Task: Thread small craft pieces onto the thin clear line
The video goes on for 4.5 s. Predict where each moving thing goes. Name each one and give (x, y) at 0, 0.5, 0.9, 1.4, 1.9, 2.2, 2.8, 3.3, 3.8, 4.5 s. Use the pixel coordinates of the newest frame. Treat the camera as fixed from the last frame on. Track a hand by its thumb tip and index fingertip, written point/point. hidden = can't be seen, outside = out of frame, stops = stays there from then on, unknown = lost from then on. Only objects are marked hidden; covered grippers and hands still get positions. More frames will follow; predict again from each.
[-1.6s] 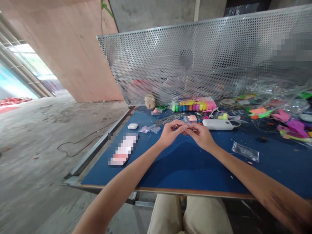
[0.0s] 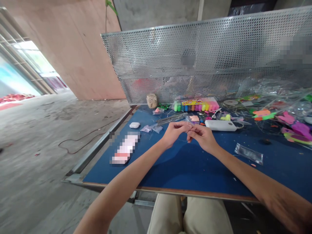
thin looped wire: (186, 135) (186, 135) (187, 135) (189, 140) (190, 144) (186, 141) (183, 134) (183, 133) (185, 131) (185, 128)
left hand: (191, 127)/(192, 128) (193, 129)/(191, 134) (191, 129)/(193, 129) (178, 130)/(197, 129) (193, 134)/(194, 133) (192, 132)/(192, 133) (190, 130)/(189, 128) (189, 129)/(189, 128) (188, 129)/(186, 129) (179, 118)/(184, 121)
right hand: (188, 133)/(189, 136) (188, 135)/(188, 136) (188, 131)/(186, 133) (198, 130)/(198, 139) (194, 134)/(197, 143) (193, 133)/(194, 141) (191, 132)/(189, 136) (189, 131)/(187, 134) (188, 133)/(185, 135) (192, 128)/(188, 130)

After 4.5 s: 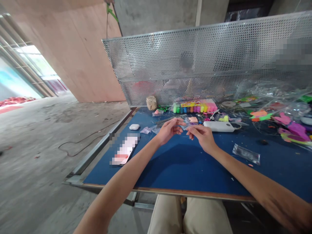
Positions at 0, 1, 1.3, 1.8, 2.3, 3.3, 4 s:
left hand: (177, 120)/(183, 122) (181, 124)/(185, 128) (180, 123)/(183, 127) (180, 125)/(183, 128) (180, 124)/(183, 129) (180, 127)/(181, 130) (180, 128)/(181, 130)

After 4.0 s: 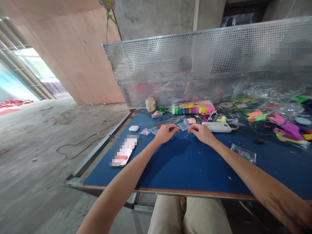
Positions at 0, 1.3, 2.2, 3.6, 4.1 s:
thin looped wire: (183, 131) (183, 131) (180, 128) (178, 131) (173, 137)
left hand: (179, 129)/(180, 131) (178, 127)/(180, 130) (170, 118)/(172, 119) (171, 128)/(172, 127) (173, 129)/(175, 130)
right hand: (189, 130)/(189, 132) (189, 131)/(189, 131) (191, 126)/(189, 123) (191, 131)/(189, 128) (192, 129)/(190, 126)

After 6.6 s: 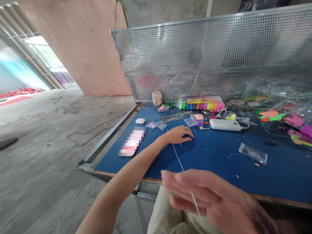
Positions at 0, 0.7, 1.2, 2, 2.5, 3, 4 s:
thin looped wire: (188, 140) (189, 140) (189, 140) (188, 140) (189, 138) (185, 121) (192, 124)
thin straight wire: (184, 173) (182, 166) (196, 134) (203, 117) (199, 118) (199, 118) (202, 116)
left hand: (192, 140)/(195, 139) (192, 140)/(195, 139) (192, 140)/(197, 137) (190, 138)/(191, 135) (183, 139)/(180, 138) (180, 119)/(178, 122) (179, 113)/(190, 113)
right hand: outside/(185, 187) outside/(176, 165) unknown

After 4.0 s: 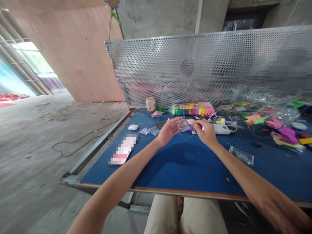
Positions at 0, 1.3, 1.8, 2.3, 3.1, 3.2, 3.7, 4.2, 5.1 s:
thin looped wire: (184, 129) (181, 128) (180, 126) (176, 124) (177, 125) (177, 125) (178, 125) (183, 130) (182, 135)
left hand: (171, 119)/(182, 119) (182, 126)/(188, 129) (186, 130)/(186, 128) (184, 127)/(184, 127) (184, 128)/(184, 125) (184, 128)/(184, 125) (186, 129)/(185, 128) (186, 131)/(187, 127) (184, 127)/(184, 132)
right hand: (194, 123)/(191, 124) (198, 122)/(195, 123) (189, 128)/(186, 129) (190, 126)/(187, 127) (189, 127)/(186, 126) (188, 127)/(185, 127) (188, 127)/(186, 129) (192, 126)/(190, 127) (195, 123)/(195, 119)

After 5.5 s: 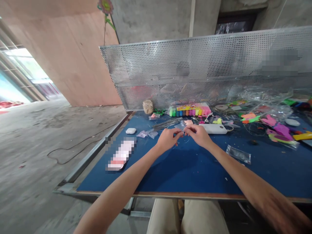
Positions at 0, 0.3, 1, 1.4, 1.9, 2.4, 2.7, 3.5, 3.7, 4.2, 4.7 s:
left hand: (184, 133)/(185, 137) (183, 136)/(185, 137) (181, 139)/(180, 134) (182, 139)/(184, 135) (182, 140)/(184, 137) (183, 140)/(183, 137) (184, 140)/(184, 139) (182, 137)/(183, 137) (181, 137)/(183, 137) (174, 137)/(178, 137) (133, 146)/(124, 141)
right hand: (185, 130)/(184, 133) (185, 130)/(184, 135) (183, 135)/(183, 139) (183, 136)/(183, 140) (183, 137)/(183, 141) (183, 137)/(181, 139) (184, 135)/(185, 137) (184, 135)/(185, 140) (183, 138)/(183, 140) (184, 138)/(184, 140) (184, 133)/(183, 134)

